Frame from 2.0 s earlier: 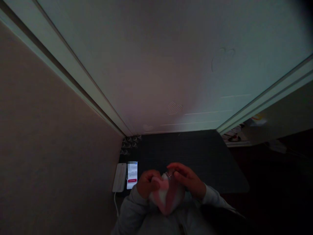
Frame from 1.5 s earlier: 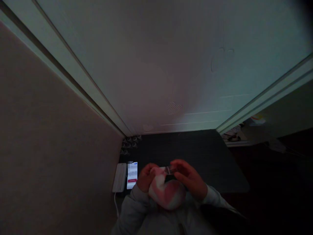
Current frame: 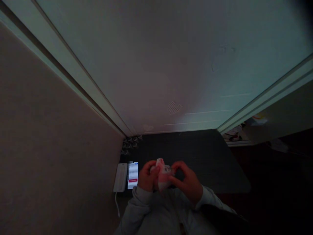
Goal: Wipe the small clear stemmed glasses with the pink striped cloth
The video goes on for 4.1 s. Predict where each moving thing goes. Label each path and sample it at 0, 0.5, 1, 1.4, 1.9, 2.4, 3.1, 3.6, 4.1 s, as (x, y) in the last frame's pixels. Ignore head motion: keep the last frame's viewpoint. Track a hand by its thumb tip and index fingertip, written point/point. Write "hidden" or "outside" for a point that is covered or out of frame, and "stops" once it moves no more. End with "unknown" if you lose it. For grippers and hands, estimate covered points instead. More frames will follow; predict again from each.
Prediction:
pink and white striped cloth: (162, 174) (162, 174) (162, 175) (166, 180) (169, 181) (171, 181) (171, 182) (171, 183) (168, 180)
small clear stemmed glass: (167, 170) (167, 176) (166, 174) (167, 173) (170, 175) (169, 170) (170, 170) (165, 170) (149, 161)
left hand: (158, 167)/(158, 163) (160, 166)/(162, 162) (160, 165)/(160, 163) (164, 169)/(162, 168) (168, 169)/(165, 168) (165, 173)/(167, 167) (163, 173)/(165, 173) (165, 174)/(167, 172) (152, 165)/(152, 161)
right hand: (170, 177)/(172, 171) (166, 184)/(170, 179) (169, 183)/(168, 176) (170, 169)/(164, 166) (170, 166)/(169, 169) (170, 166)/(171, 170) (171, 167)/(172, 171) (169, 169)/(171, 175) (171, 166)/(172, 173)

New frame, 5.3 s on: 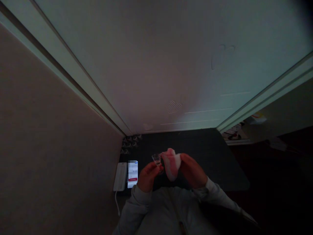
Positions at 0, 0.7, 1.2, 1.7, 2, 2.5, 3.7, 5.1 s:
pink and white striped cloth: (171, 163) (168, 163) (172, 163) (172, 164) (172, 164) (172, 167) hidden (177, 165)
small clear stemmed glass: (158, 161) (168, 170) (171, 170) (170, 170) (170, 170) hidden (160, 167) (172, 178)
left hand: (160, 168)/(160, 164) (171, 174)/(171, 168) (170, 172)/(172, 169) (171, 173)/(172, 170) (171, 173)/(173, 170) (170, 176)/(173, 176) (159, 169)/(163, 166) (171, 183)/(173, 184)
right hand: (180, 156)/(178, 159) (169, 174)/(166, 162) (172, 168)/(168, 167) (170, 172)/(168, 167) (173, 169)/(171, 165) (171, 179)/(167, 168) unknown

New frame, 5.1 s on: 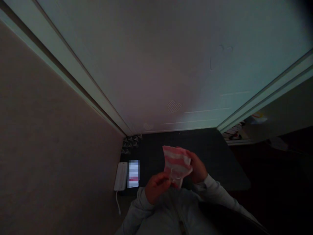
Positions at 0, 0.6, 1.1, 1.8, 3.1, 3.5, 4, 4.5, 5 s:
pink and white striped cloth: (178, 164) (168, 167) (170, 167) (170, 168) (166, 165) (166, 166) (170, 163) stops
small clear stemmed glass: (173, 177) (161, 165) (163, 164) (164, 166) (168, 168) stops
left hand: (171, 181)/(174, 182) (160, 166)/(163, 165) (163, 168)/(166, 165) (163, 170)/(168, 168) (168, 171)/(170, 169) (169, 172)/(169, 171) (174, 175)/(167, 167) (170, 171)/(167, 166) (167, 165)/(171, 164)
right hand: (186, 151)/(179, 148) (180, 154)/(168, 157) (178, 166)/(173, 164) (172, 173)/(173, 167) (170, 172)/(167, 160) (169, 171)/(167, 162) (174, 164)/(173, 160) stops

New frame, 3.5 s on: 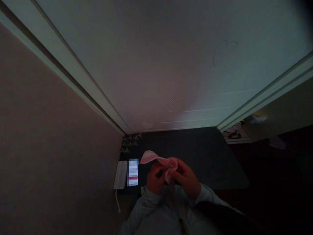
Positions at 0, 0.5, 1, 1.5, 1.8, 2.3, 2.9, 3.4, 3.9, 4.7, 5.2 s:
pink and white striped cloth: (166, 165) (170, 162) (171, 162) (172, 162) (172, 163) (172, 163) (172, 164) (172, 164) (172, 163) (173, 173) (173, 176)
small clear stemmed glass: (169, 168) (168, 168) (169, 168) (168, 170) (167, 170) (166, 169) (166, 168) (167, 162) (168, 164) (169, 172) (167, 171)
left hand: (169, 171)/(169, 170) (174, 174)/(167, 166) (170, 170)/(167, 166) (167, 165)/(171, 164) (166, 163)/(172, 163) (165, 162)/(172, 164) (161, 164)/(164, 170) (161, 165)/(163, 164) (161, 167)/(164, 165) (164, 172)/(164, 166) (163, 169)/(162, 168)
right hand: (169, 171)/(167, 162) (174, 164)/(173, 159) (175, 163)/(175, 159) (174, 164)/(175, 159) (173, 166)/(175, 159) (172, 166)/(174, 159) (173, 165)/(174, 157) (178, 161)/(178, 157) (186, 154)/(180, 158) (175, 176)/(168, 169) (178, 176)/(170, 173)

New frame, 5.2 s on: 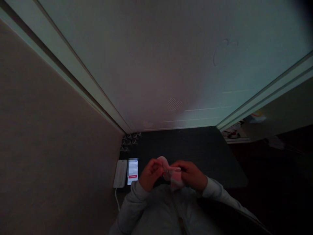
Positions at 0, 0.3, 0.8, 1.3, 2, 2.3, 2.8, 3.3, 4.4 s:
small clear stemmed glass: (167, 169) (167, 169) (166, 173) (164, 166) (165, 171) (165, 171) (166, 172) (163, 175) (166, 172)
left hand: (163, 168)/(161, 166) (162, 170)/(161, 166) (163, 177)/(164, 170) (157, 165)/(158, 164) (161, 165)/(162, 175) (161, 170)/(163, 173) (163, 178)/(164, 169) (163, 182)/(164, 172) (163, 174)/(163, 171)

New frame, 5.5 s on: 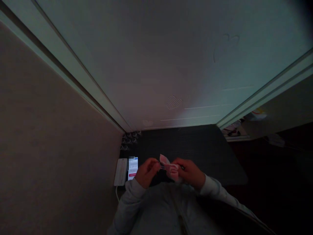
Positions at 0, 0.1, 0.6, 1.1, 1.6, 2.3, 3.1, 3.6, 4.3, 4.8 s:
pink and white striped cloth: (171, 169) (169, 169) (170, 171) (172, 174) (176, 175) (174, 166) (172, 163) (173, 164) (172, 165) (172, 168)
small clear stemmed glass: (163, 166) (163, 167) (165, 170) (165, 171) (163, 172) (165, 171) (171, 164) (173, 164) (175, 165) (176, 168)
left hand: (159, 165)/(160, 166) (158, 163)/(159, 172) (160, 169)/(161, 172) (162, 177)/(164, 168) (162, 177)/(164, 168) (168, 174)/(165, 169) (172, 178)/(173, 171) (178, 181)/(178, 171) (175, 182)/(177, 172) (176, 178)/(174, 171)
right hand: (173, 168)/(170, 170) (173, 169)/(169, 171) (175, 171)/(168, 172) (174, 171)/(171, 173) (172, 169)/(172, 171) (177, 156)/(170, 158) (171, 168)/(170, 160) (171, 165)/(172, 164) (176, 171)/(168, 163) (169, 170)/(171, 170)

